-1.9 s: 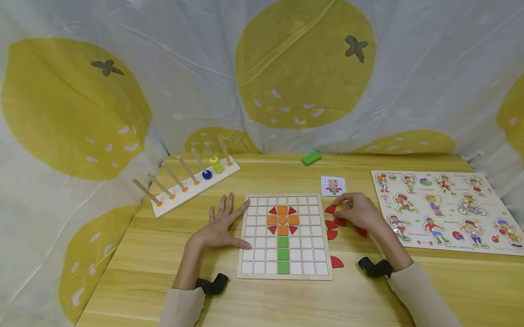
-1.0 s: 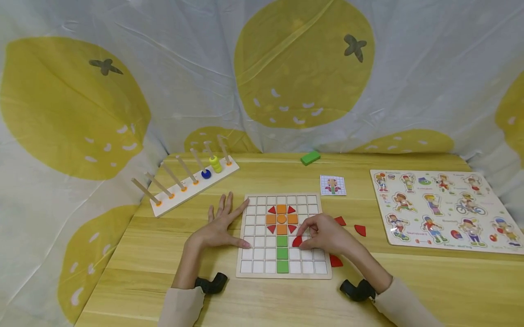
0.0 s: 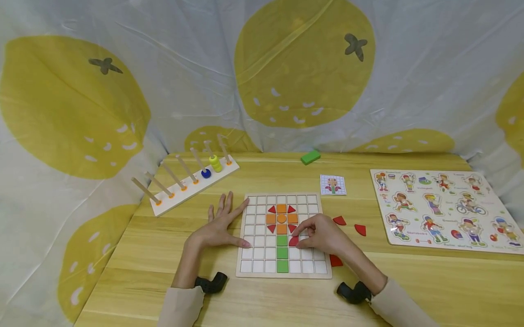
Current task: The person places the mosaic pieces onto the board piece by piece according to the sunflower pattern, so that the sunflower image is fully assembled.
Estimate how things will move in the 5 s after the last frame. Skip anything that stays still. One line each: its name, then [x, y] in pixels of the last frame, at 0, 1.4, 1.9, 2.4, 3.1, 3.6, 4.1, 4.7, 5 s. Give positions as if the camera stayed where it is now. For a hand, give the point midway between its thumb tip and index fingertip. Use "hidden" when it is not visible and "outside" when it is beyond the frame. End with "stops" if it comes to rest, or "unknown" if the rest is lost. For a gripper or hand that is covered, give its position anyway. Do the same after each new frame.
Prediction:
red quarter-circle mosaic piece: [340, 221] [339, 222] [341, 222] [340, 223] [341, 225] [344, 221] [343, 222] [317, 233] [307, 239]
right hand: [289, 243] [336, 225] [338, 224] [337, 224] [333, 229] [341, 222] [336, 226] [311, 236] [300, 242]

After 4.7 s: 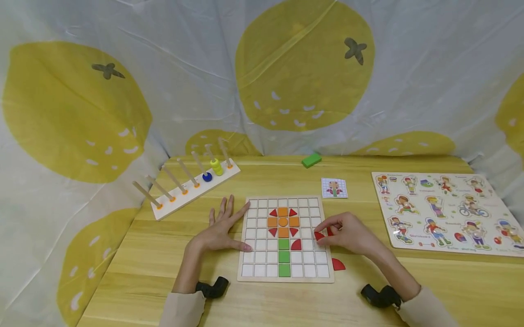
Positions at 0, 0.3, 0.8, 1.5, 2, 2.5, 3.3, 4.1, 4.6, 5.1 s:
red quarter-circle mosaic piece: [318, 236] [309, 243] stops
red quarter-circle mosaic piece: [338, 265] [338, 265] [338, 265] [338, 265] [338, 265] [341, 254] [340, 253] [347, 250] [342, 251] [339, 252]
right hand: [312, 239] [302, 245] [302, 246] [303, 245] [334, 254] [337, 255] [335, 257] [343, 251] [338, 254] [334, 255]

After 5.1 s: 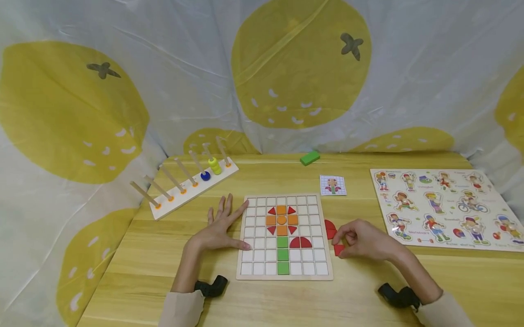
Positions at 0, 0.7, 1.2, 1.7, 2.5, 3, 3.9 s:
red quarter-circle mosaic piece: [338, 250] [299, 254] [296, 254] stops
right hand: [332, 253] [291, 258] [289, 256] [292, 257] [291, 250] [326, 223] [326, 223]

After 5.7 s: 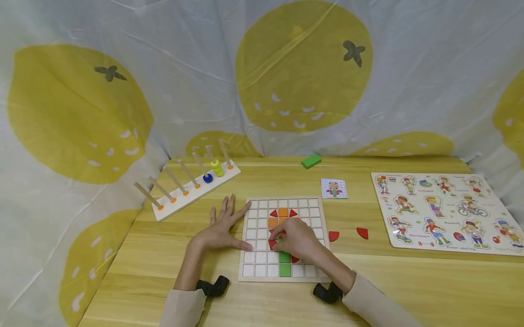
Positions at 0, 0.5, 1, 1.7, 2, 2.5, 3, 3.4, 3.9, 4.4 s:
right hand: [266, 246] [266, 247] [266, 247] [285, 232] [325, 227] [331, 235] [330, 235] [340, 236] [332, 236] [333, 234]

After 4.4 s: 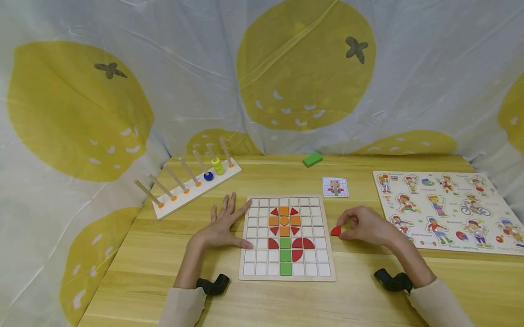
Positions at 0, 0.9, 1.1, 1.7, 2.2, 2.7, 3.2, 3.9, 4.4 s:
red quarter-circle mosaic piece: [336, 232] [266, 239] [264, 241] stops
right hand: [335, 233] [263, 242] [262, 244] [259, 244] [258, 244] [258, 246] [258, 245] [313, 221] [355, 228]

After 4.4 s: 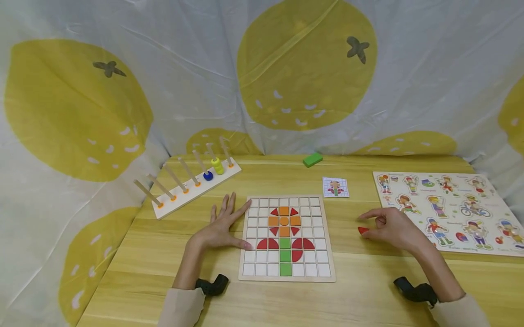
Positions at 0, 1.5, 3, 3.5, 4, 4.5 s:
red quarter-circle mosaic piece: [363, 231] [291, 243] [274, 255] stops
right hand: [355, 229] [288, 248] [271, 258] [275, 249] [279, 248] [279, 249]

